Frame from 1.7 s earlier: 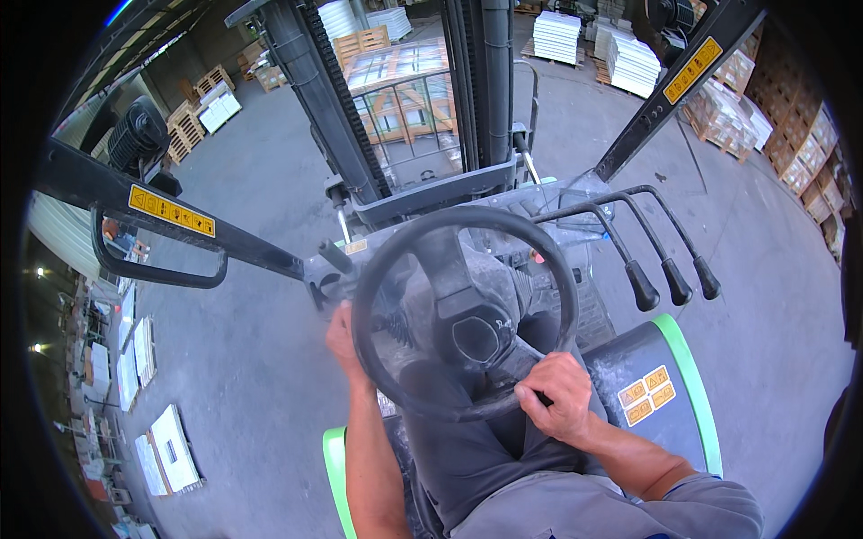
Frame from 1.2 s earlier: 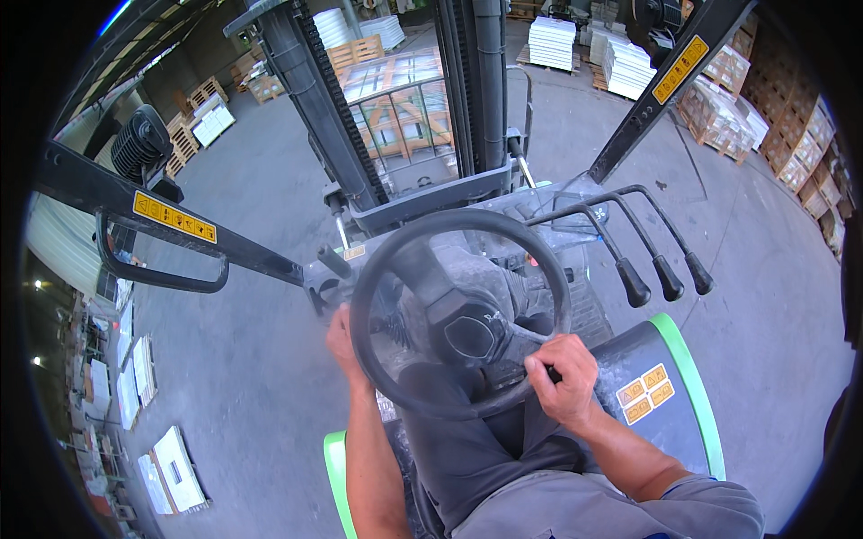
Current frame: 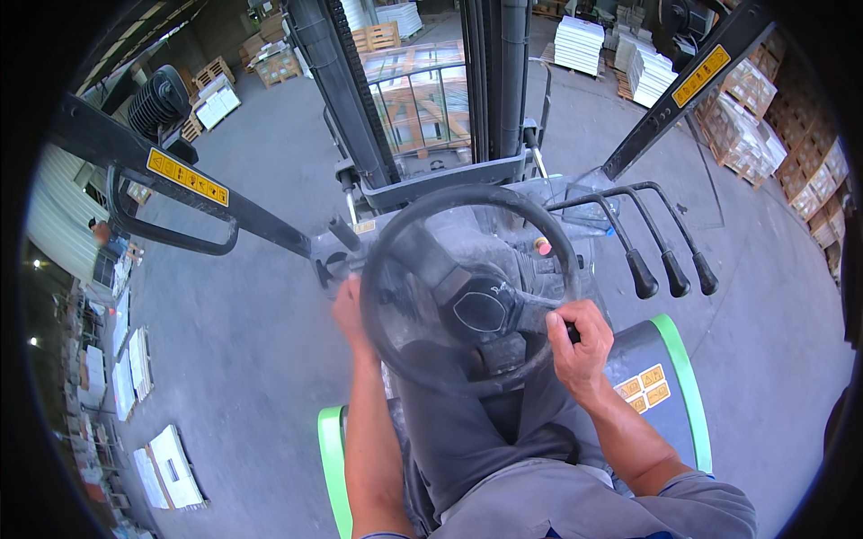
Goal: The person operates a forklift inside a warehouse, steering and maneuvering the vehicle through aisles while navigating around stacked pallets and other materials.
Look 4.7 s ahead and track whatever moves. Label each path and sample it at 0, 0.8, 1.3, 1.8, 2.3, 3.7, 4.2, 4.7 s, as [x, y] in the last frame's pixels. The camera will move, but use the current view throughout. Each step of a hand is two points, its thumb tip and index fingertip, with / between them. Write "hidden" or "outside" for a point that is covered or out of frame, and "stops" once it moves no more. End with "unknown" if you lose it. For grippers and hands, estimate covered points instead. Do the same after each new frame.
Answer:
black steering wheel: [471, 291] [456, 318] [456, 318] [456, 318] [456, 318] [456, 318] [440, 325] [453, 317]
black hydraulic control lever: [672, 265] [671, 279] [663, 316] [661, 320] [656, 320] [660, 282] [680, 273] [680, 273]
left hand: [353, 274]/[364, 289] [343, 303]/[361, 316] [340, 316]/[358, 328] [339, 324]/[357, 336] [338, 325]/[355, 331] [335, 321]/[352, 330] [350, 338]/[357, 342] [355, 327]/[370, 336]
right hand: [548, 313]/[556, 318] [660, 278]/[662, 269] [655, 321]/[658, 310] [652, 327]/[657, 315] [648, 332]/[652, 319] [655, 303]/[665, 286] [497, 377]/[501, 374] [420, 428]/[420, 426]

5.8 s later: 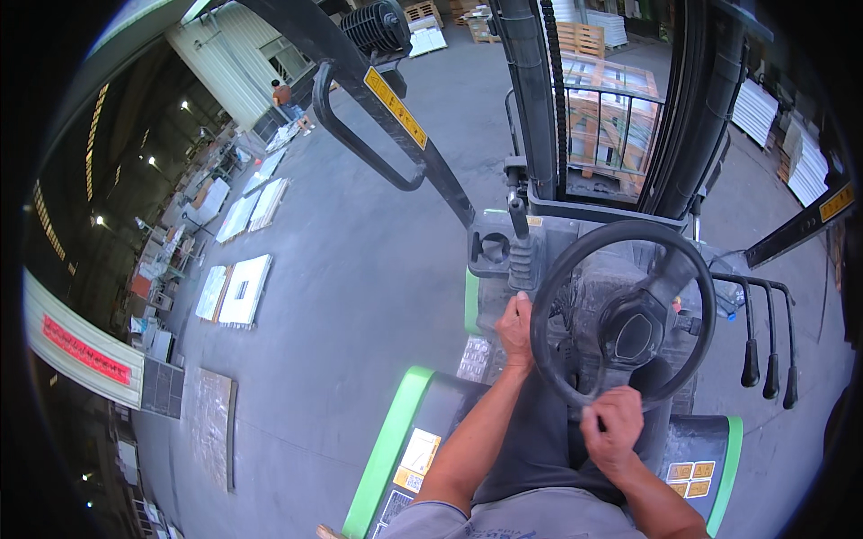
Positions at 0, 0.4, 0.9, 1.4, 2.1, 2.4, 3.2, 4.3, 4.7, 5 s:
black steering wheel: [624, 321] [656, 381] [707, 441] [774, 422] hidden [823, 372] [820, 407] [811, 426] stops
left hand: [522, 294]/[529, 307] [534, 360]/[541, 368] [588, 455]/[594, 452] [655, 475]/[659, 472] [743, 446]/[716, 449] [743, 402]/[704, 385] [711, 483]/[706, 482] [710, 475]/[706, 477] [708, 476]/[705, 480] [703, 477]/[699, 480]
right hand: [591, 410]/[597, 413] [582, 487]/[594, 487] outside unknown

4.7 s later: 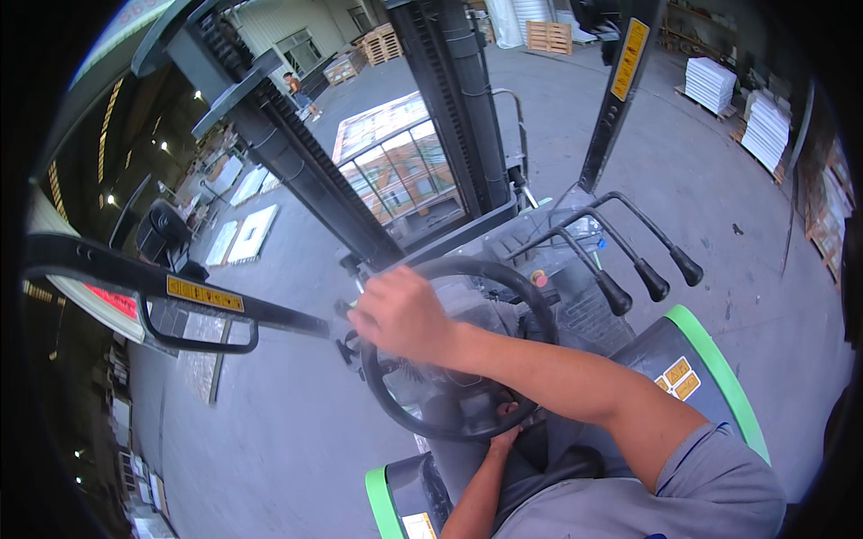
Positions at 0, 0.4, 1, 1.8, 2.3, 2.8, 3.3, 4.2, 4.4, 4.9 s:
black steering wheel: [458, 350] [472, 354] [480, 356] [489, 356] [494, 355] [490, 361] [480, 360] [463, 340] [457, 333] [443, 314]
left hand: [514, 403]/[519, 408] [520, 405]/[521, 408] [531, 398]/[532, 398] [543, 388]/[543, 389] [539, 386]/[540, 387] [533, 386]/[535, 386] [539, 377]/[538, 373] [519, 387]/[520, 379] [514, 384]/[514, 375] [509, 374]/[513, 371]
right hand: [357, 316]/[370, 314] [452, 280]/[462, 283] [495, 436]/[504, 435] [464, 388]/[456, 368] [494, 453]/[494, 447] [480, 285]/[492, 289] [486, 429]/[491, 429] [519, 294]/[527, 302] [506, 279]/[515, 287] [501, 328]/[506, 338]

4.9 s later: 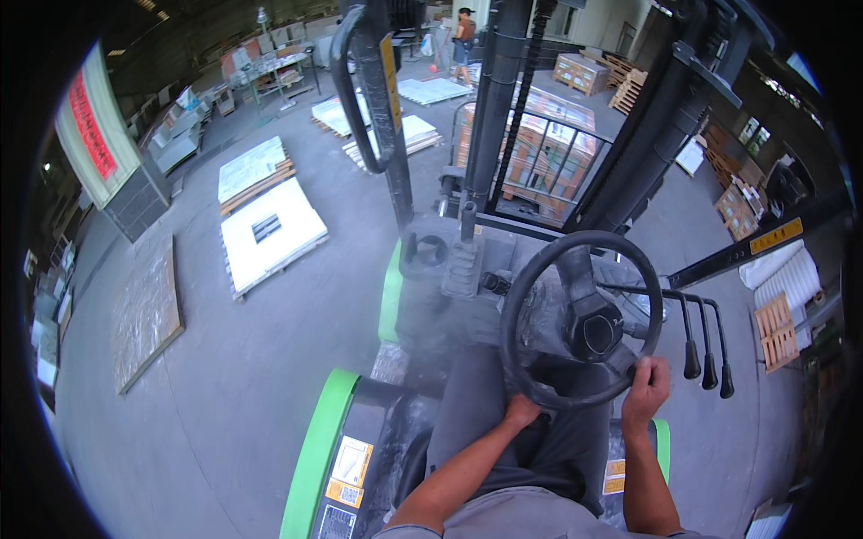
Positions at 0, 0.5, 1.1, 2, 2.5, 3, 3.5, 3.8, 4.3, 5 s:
black steering wheel: [585, 322] [559, 278] [547, 236] [557, 211] [555, 190] [537, 151] [536, 151] [546, 141] [531, 107] [533, 94]
left hand: [535, 401]/[536, 398] [519, 390]/[524, 382] [520, 356]/[525, 349] [528, 313]/[528, 309] [531, 285]/[530, 287] [526, 256]/[526, 257] [517, 252]/[519, 248] [533, 230]/[532, 229] [527, 208]/[528, 204] [529, 194]/[530, 191]
right hand: [644, 360]/[640, 371] [482, 331]/[492, 334] [485, 287]/[493, 285] [610, 222]/[608, 234] [594, 208]/[592, 217] [526, 181]/[528, 184] [569, 164]/[568, 170] [585, 114]/[584, 125] [536, 77]/[538, 84] [533, 69]/[534, 74]

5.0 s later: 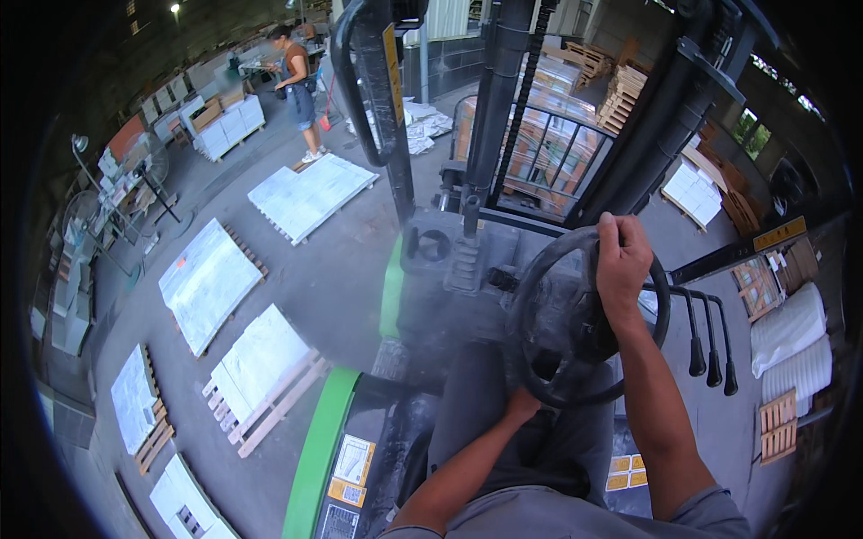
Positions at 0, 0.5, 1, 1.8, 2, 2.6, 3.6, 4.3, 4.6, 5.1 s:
black steering wheel: [591, 318] [576, 290] [582, 241] [563, 208] [559, 203] [537, 185] [543, 179] [543, 147] [544, 142] [544, 137]
left hand: [539, 397]/[543, 383] [530, 378]/[532, 368] [543, 340]/[545, 327] [537, 311]/[536, 302] [532, 304]/[531, 298] [512, 282]/[511, 278] [524, 266]/[520, 269] [520, 251]/[517, 253] [525, 258]/[522, 247] [521, 208]/[521, 209]
right hand: [605, 218]/[604, 230] [573, 189]/[575, 201] [576, 149]/[578, 161] [518, 232]/[524, 229] [512, 222]/[519, 220] [474, 158]/[482, 157] [545, 195]/[550, 196] [534, 82]/[537, 87] [557, 82]/[559, 88] [557, 79]/[559, 85]

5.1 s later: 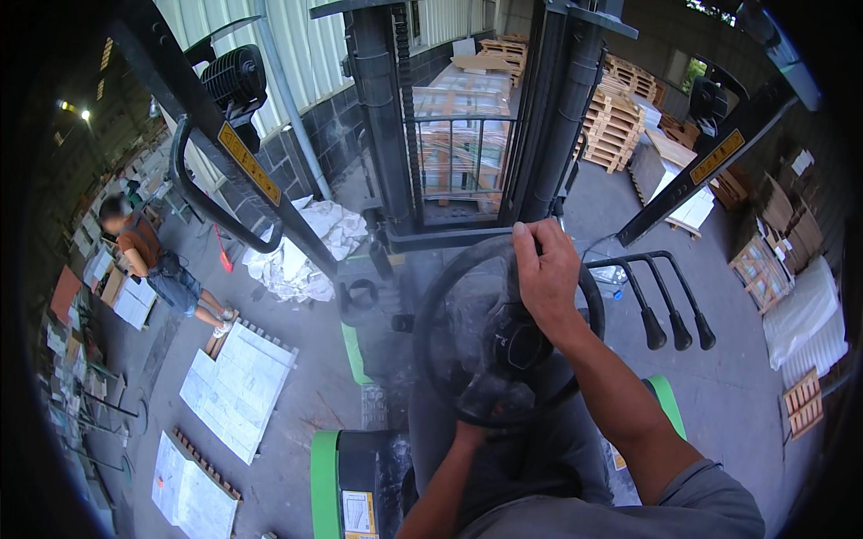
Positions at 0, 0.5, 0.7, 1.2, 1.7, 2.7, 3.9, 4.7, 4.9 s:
black steering wheel: [511, 333] [507, 322] [504, 317] [489, 289] stops
black hydraulic control lever: [677, 325] [677, 325] [677, 325] [677, 325] [677, 325] [677, 325] [667, 231] [674, 266] [676, 299]
black hydraulic control lever: [650, 323] [650, 323] [650, 323] [637, 300] [636, 258] [634, 270] [634, 287] stops
left hand: [497, 404]/[496, 400] [374, 313]/[390, 310] [393, 292]/[396, 304] [375, 307]/[388, 324] [373, 303]/[382, 313] [373, 298]/[384, 314] [372, 290]/[385, 315] [381, 302]/[390, 315] [391, 304]/[400, 313]
right hand: [517, 230]/[522, 239] [498, 227]/[506, 229] [529, 257]/[539, 237] [633, 302]/[636, 293] [641, 261]/[638, 254] [639, 274]/[638, 267] [676, 221]/[673, 226] [679, 264]/[677, 265] [677, 293]/[686, 283]

